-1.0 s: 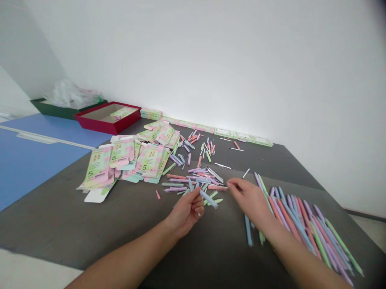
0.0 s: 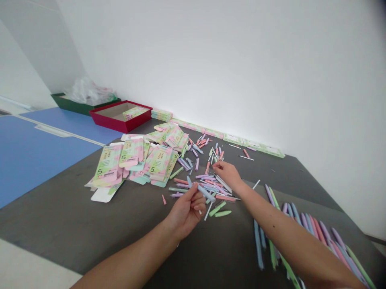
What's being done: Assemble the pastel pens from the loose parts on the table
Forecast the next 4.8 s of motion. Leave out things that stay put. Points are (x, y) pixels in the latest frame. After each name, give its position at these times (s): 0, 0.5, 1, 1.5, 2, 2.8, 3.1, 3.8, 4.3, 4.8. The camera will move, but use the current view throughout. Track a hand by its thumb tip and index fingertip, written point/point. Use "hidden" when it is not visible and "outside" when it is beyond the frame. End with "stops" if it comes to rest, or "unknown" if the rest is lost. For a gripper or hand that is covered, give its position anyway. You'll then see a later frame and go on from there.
blue pen barrel: (206, 193) (213, 204) (213, 204) (213, 204) (213, 206) (213, 206) (215, 208) (214, 206) (231, 262) (226, 262)
blue pen tip section: (189, 182) (195, 188) (194, 188) (195, 188) (194, 188) (194, 189) (195, 188) (194, 189) (224, 225) (222, 224)
white ink refill: (200, 212) (204, 220) (204, 220) (204, 220) (204, 221) (203, 221) (205, 222) (204, 221) hidden hidden
small blue pen clicker: hidden hidden hidden hidden hidden hidden hidden hidden (249, 239) (252, 250)
left hand: (196, 184)/(195, 191) (204, 191)/(202, 199) (203, 189)/(201, 200) (203, 190)/(200, 200) (202, 190)/(200, 199) (202, 191)/(200, 200) (203, 191)/(201, 201) (204, 191)/(201, 201) (238, 240)/(229, 245) (229, 243)/(225, 232)
right hand: (215, 168)/(213, 169) (226, 165)/(223, 165) (224, 160)/(222, 162) (225, 158)/(224, 159) (217, 153)/(218, 148) (194, 155)/(192, 150) (196, 150)/(197, 151) (203, 148)/(203, 146) (253, 250)/(248, 252) (253, 258)/(251, 262)

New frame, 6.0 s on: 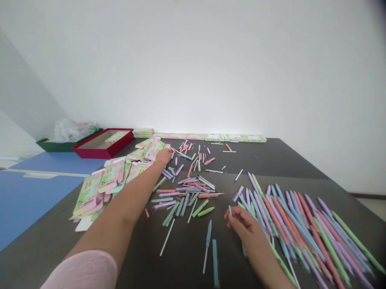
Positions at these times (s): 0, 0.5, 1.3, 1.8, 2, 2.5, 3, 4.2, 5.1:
blue pen barrel: (215, 262) (215, 262) (215, 262) (215, 262) (215, 262) (215, 262) (215, 262) (215, 262) (227, 255)
small blue pen clicker: (230, 211) (235, 214) (228, 221) (230, 249) (232, 251) (235, 248) (233, 259) (222, 239) (214, 237)
left hand: (174, 154)/(172, 152) (180, 154)/(178, 152) (207, 193)/(209, 195) (218, 236)/(221, 235) (223, 251)/(226, 246) (224, 258)/(224, 229) (224, 266)/(231, 244) (218, 231)/(220, 227) (214, 228)/(215, 224)
right hand: (230, 218)/(228, 221) (234, 218)/(231, 223) (229, 230)/(227, 234) (234, 262)/(233, 271) (234, 263)/(230, 270) (239, 262)/(233, 265) (245, 268)/(235, 268) (230, 251)/(222, 237) (232, 269)/(233, 271)

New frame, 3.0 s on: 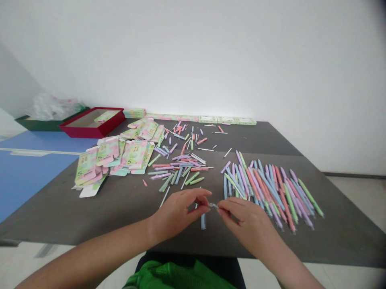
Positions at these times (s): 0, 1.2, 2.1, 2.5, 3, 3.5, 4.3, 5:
blue pen barrel: (204, 220) (204, 220) (212, 210) (209, 208) (211, 207) (214, 208) (209, 197) (219, 197)
small blue pen clicker: (214, 206) (207, 195) (201, 196) (203, 197) (200, 196) hidden hidden hidden
left hand: (207, 209)/(213, 195) (205, 190)/(206, 188) (201, 189)/(203, 188) (204, 192)/(205, 191) (201, 189)/(204, 187) (209, 203)/(212, 199) (221, 181)/(214, 196) (203, 198)/(197, 201)
right hand: (222, 210)/(216, 212) (213, 202)/(207, 195) (214, 217)/(215, 218) (213, 214)/(213, 216) (216, 213)/(214, 213) (219, 214)/(218, 215) (213, 202)/(211, 202) (221, 202)/(219, 200)

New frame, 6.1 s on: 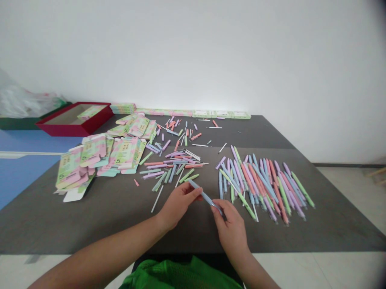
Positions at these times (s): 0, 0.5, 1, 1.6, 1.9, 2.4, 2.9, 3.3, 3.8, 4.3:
blue pen barrel: (211, 202) (213, 204) (214, 210) (210, 206) (211, 209) (212, 205) (217, 211) (217, 215) (213, 208) (255, 152)
blue pen tip section: (195, 186) (196, 187) (196, 190) (194, 191) (195, 193) (192, 186) (194, 187) (196, 188) (195, 185) (248, 142)
left hand: (203, 189)/(203, 192) (202, 191)/(205, 193) (204, 195)/(206, 198) (202, 195)/(204, 199) (204, 197)/(205, 201) (195, 185)/(199, 189) (198, 187)/(201, 190) (201, 190)/(204, 193) (201, 187)/(204, 191) (198, 187)/(201, 190)
right hand: (215, 208)/(211, 205) (211, 206)/(207, 203) (215, 203)/(207, 211) (210, 209)/(205, 207) (208, 211)/(205, 209) (227, 212)/(214, 202) (235, 223)/(221, 210) (230, 230)/(220, 215) (220, 218)/(211, 201) (254, 156)/(254, 156)

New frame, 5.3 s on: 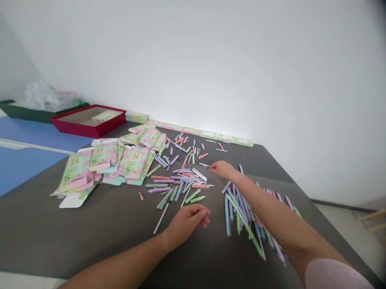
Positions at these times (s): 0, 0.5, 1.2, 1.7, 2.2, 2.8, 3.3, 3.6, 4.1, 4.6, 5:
bunch of white ink refills: (205, 165) (203, 165) (199, 164) (222, 204) (222, 225) (217, 232) (219, 238) (223, 236) stops
blue pen tip section: hidden hidden hidden hidden hidden (193, 219) (197, 226) stops
left hand: (208, 210)/(211, 216) (208, 211)/(211, 217) (207, 209)/(210, 213) (186, 179)/(187, 180) (189, 179)/(187, 179) (194, 223)/(193, 210) (178, 189)/(174, 192) (176, 190)/(175, 190) (187, 190)/(183, 192) (186, 224)/(181, 227) (195, 200)/(189, 197)
right hand: (212, 170)/(213, 170) (198, 173)/(200, 170) (198, 170)/(200, 167) (213, 193)/(207, 195) (210, 213)/(205, 213) (207, 220)/(210, 207) (210, 220)/(210, 210) (212, 219)/(210, 211) (215, 218)/(211, 211) (217, 219)/(213, 212) (219, 219)/(214, 212)

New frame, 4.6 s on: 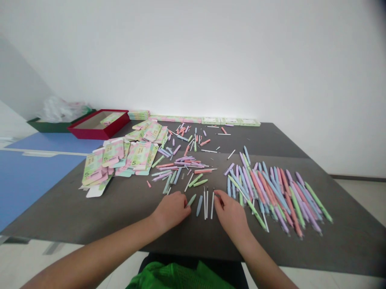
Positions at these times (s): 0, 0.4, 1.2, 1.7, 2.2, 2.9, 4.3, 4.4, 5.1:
green pen barrel: (195, 180) (195, 180) (201, 177) (209, 193) (211, 200) (229, 215) (224, 195) (230, 196) (236, 203)
green pen tip section: (201, 182) (201, 182) (206, 178) (225, 196) (233, 198) hidden (233, 201) (239, 202) (244, 208)
left hand: (189, 204)/(185, 207) (196, 183)/(191, 182) (203, 182)/(199, 184) (213, 199)/(212, 204) (216, 207)/(215, 209) (224, 217)/(230, 210) (211, 187)/(210, 184) (205, 193)/(204, 189) (202, 191)/(199, 192)
right hand: (217, 198)/(214, 193) (219, 198)/(215, 193) (219, 195)/(215, 191) (226, 194)/(220, 201) (223, 197)/(220, 194) (224, 206)/(217, 210) (227, 198)/(219, 197) (233, 199)/(224, 196) (238, 205)/(231, 202)

